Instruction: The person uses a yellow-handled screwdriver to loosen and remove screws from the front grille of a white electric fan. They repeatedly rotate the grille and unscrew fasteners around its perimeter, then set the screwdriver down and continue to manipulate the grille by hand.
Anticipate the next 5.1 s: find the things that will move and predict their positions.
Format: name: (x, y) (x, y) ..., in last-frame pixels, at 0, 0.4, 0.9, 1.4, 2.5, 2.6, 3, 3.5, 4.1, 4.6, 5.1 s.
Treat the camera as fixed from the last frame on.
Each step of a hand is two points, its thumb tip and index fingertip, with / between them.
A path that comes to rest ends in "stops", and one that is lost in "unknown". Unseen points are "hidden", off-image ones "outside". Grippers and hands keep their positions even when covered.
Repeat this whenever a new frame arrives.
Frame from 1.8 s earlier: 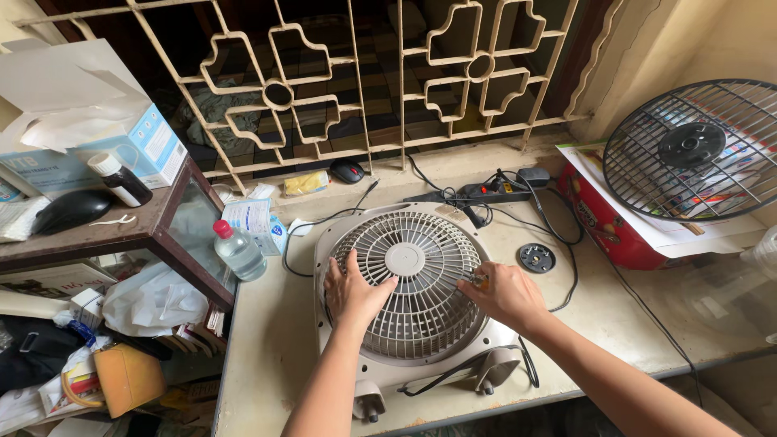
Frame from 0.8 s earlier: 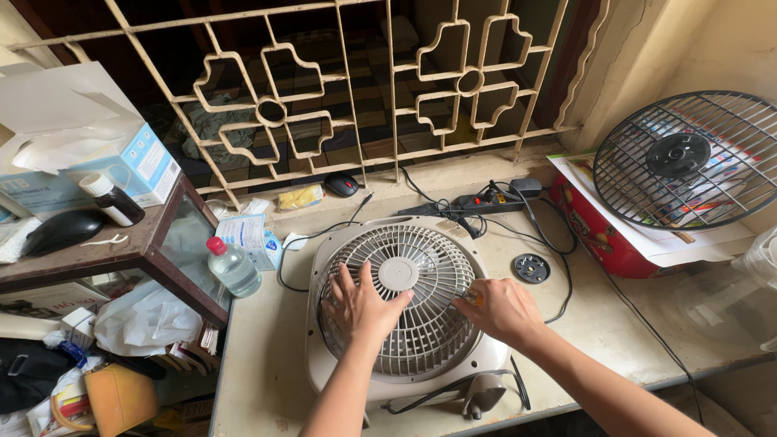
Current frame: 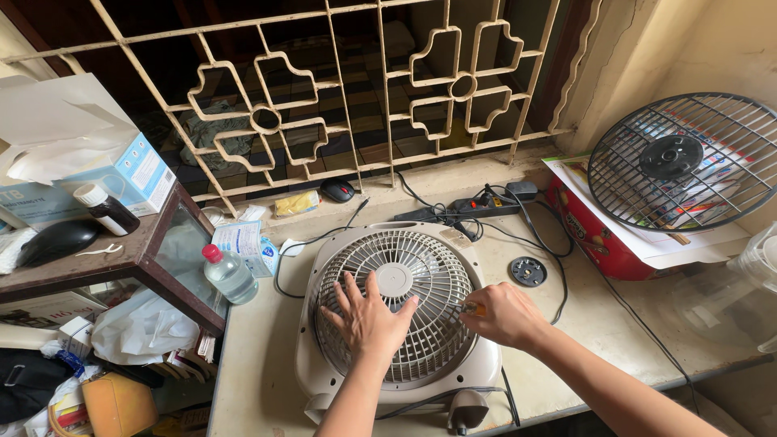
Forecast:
yellow-handled screwdriver: (475, 308) (474, 315) (473, 315) (470, 319) (460, 328) (459, 329) (468, 310) (492, 287) (505, 259) (485, 270) (484, 277)
left hand: (415, 302)/(368, 273) (415, 302)/(368, 274) (418, 304)/(368, 274) (418, 305)/(367, 272) (404, 308)/(368, 268) (404, 308)/(368, 267) (400, 305)/(390, 267) (440, 306)/(410, 266) (425, 287)/(400, 266) (401, 290)/(367, 270) (403, 289)/(372, 270)
right hand: (463, 320)/(471, 311) (470, 329)/(462, 310) (468, 330)/(465, 316) (465, 334)/(467, 323) (453, 342)/(470, 345) (452, 342)/(470, 344) (456, 321)/(472, 326) (483, 287)/(492, 285) (492, 271)/(505, 261) (472, 274)/(483, 255) (473, 286)/(481, 262)

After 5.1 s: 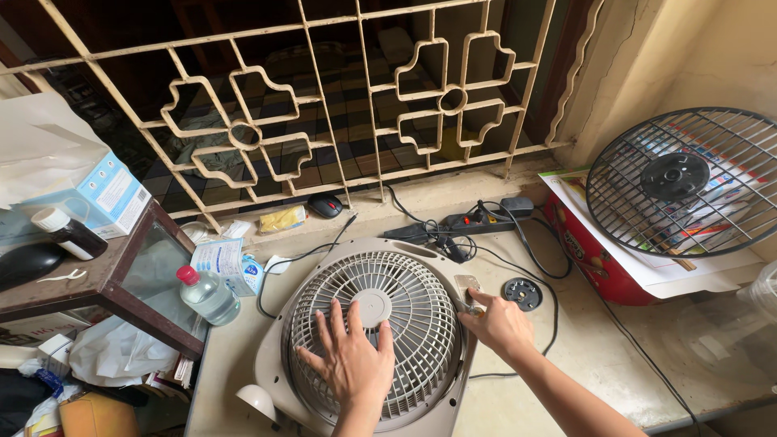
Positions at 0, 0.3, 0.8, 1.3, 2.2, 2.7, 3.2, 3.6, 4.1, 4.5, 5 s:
yellow-handled screwdriver: (474, 308) (475, 318) (477, 329) (480, 324) (480, 323) (475, 326) (471, 327) (470, 326) stops
left hand: (383, 324)/(351, 301) (382, 327)/(355, 302) (380, 330)/(354, 301) (381, 329)/(358, 299) (378, 333)/(364, 302) (399, 329)/(373, 297) (429, 331)/(417, 298) stops
right hand: (461, 318)/(472, 291) (463, 327)/(475, 300) (463, 337)/(480, 309) (468, 328)/(477, 315) (478, 333)/(484, 321) (478, 321)/(478, 320) (471, 328)/(476, 320) (469, 331)/(474, 321) (466, 332)/(470, 322) stops

